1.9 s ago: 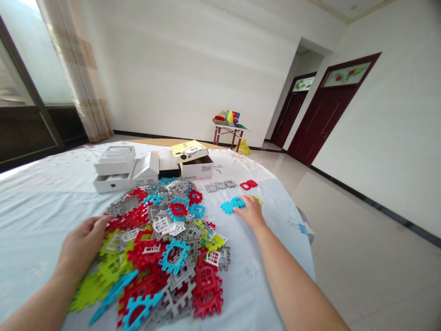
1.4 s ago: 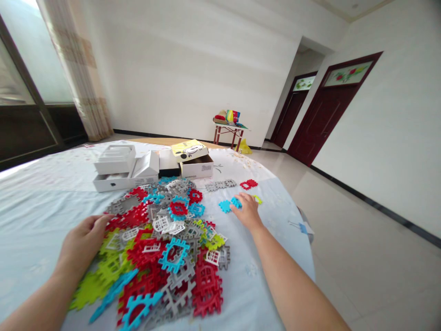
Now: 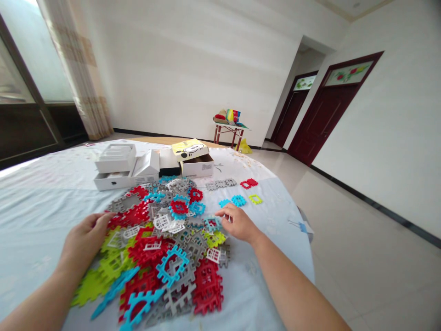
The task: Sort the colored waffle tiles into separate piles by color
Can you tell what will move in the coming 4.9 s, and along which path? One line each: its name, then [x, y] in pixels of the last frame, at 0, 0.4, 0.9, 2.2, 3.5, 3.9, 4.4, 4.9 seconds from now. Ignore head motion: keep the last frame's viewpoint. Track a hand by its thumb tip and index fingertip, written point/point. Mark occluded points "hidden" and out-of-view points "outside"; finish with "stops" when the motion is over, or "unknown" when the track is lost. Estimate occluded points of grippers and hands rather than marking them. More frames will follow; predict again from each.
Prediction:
small blue square-hole tile: [213, 223] [214, 223] [227, 202] stops
right hand: [222, 221]/[215, 218] [211, 232]/[212, 217] [228, 206]/[230, 194] [224, 208]/[221, 203] [248, 197]/[245, 195] [244, 199]/[242, 195] [228, 204]/[225, 199] [202, 226]/[198, 225]

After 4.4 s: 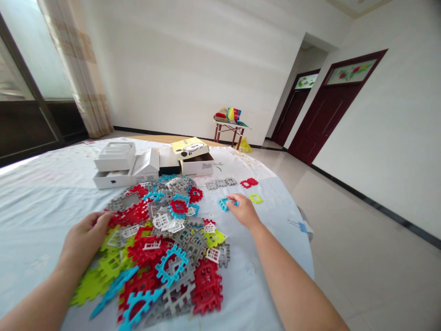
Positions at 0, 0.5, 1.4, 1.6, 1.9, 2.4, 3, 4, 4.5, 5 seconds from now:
small gray waffle tile: [195, 226] [198, 223] [223, 183] stops
small blue round-hole tile: [192, 211] [192, 211] [192, 211] [192, 211] [192, 211] [192, 211] [194, 208] [201, 213] [213, 200] [227, 201]
right hand: [228, 204]/[225, 198] [202, 225]/[198, 224] [225, 183]/[223, 180] [225, 179]/[221, 179] [223, 183]/[222, 186] [217, 186]/[216, 187] [196, 219]/[191, 204] [210, 210]/[201, 199] [210, 207]/[213, 195] [223, 202]/[231, 195]

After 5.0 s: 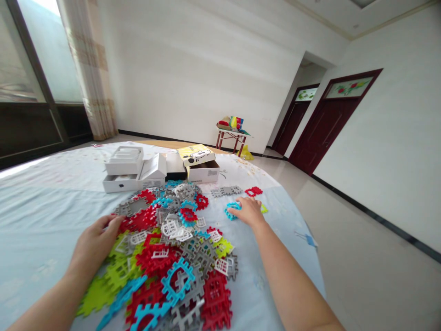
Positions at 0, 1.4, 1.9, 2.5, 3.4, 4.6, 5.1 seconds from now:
small lime green waffle tile: [223, 246] [223, 246] [223, 246] [223, 246] [225, 233] [229, 226] [271, 199]
small white window insert: hidden hidden hidden hidden [236, 228] hidden [250, 227]
right hand: [230, 210]/[237, 203] [203, 228]/[199, 218] [232, 211]/[229, 210] [242, 223]/[238, 218] [230, 232]/[225, 223] [233, 236]/[231, 217] [269, 201]/[275, 198]

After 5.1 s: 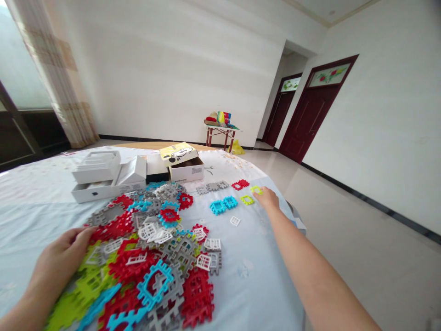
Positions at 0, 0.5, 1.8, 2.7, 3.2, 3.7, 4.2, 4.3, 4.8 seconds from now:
small white window insert: [199, 234] [199, 234] [199, 234] [199, 232] [228, 222] stops
small red waffle tile: [200, 231] [200, 231] [200, 231] [200, 231] [200, 231] [199, 230] [200, 220] [199, 219] [203, 223]
right hand: [254, 193]/[260, 190] [255, 198]/[258, 196] [246, 198]/[248, 194] [201, 231]/[198, 233] [232, 209]/[228, 209] [201, 232]/[193, 226] [204, 221]/[197, 217] [202, 224]/[194, 221] [207, 225]/[200, 223]

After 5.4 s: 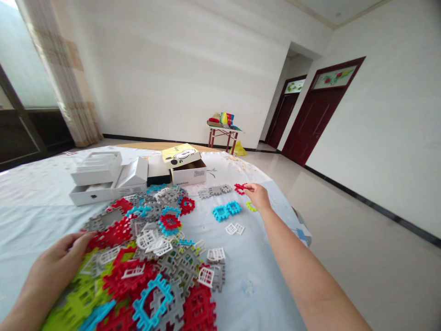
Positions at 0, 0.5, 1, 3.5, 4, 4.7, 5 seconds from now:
small red round-hole tile: [170, 222] [170, 222] [170, 222] [205, 216] [251, 183] [248, 187] [248, 187]
right hand: [245, 190]/[243, 188] [242, 193]/[241, 192] [240, 193]/[239, 191] [213, 226]/[204, 209] [249, 186]/[253, 184] [224, 195]/[221, 191] [181, 214]/[178, 208]

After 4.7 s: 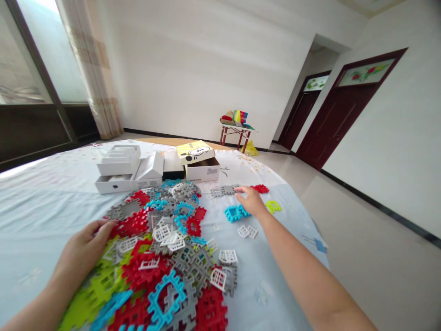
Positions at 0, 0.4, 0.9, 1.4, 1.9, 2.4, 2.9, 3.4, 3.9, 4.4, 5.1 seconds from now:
small blue round-hole tile: [185, 211] [187, 209] [210, 208] [219, 219] [217, 218] [217, 219] [222, 212] [246, 206] [244, 207] stops
right hand: [238, 195]/[235, 191] [195, 211]/[192, 204] [219, 212]/[216, 211] [219, 224]/[221, 217] [216, 229]/[217, 221] [215, 228]/[216, 213] [222, 221]/[225, 199] [244, 209]/[251, 195] [228, 220]/[231, 201] [236, 219]/[239, 197] [240, 220]/[242, 199]

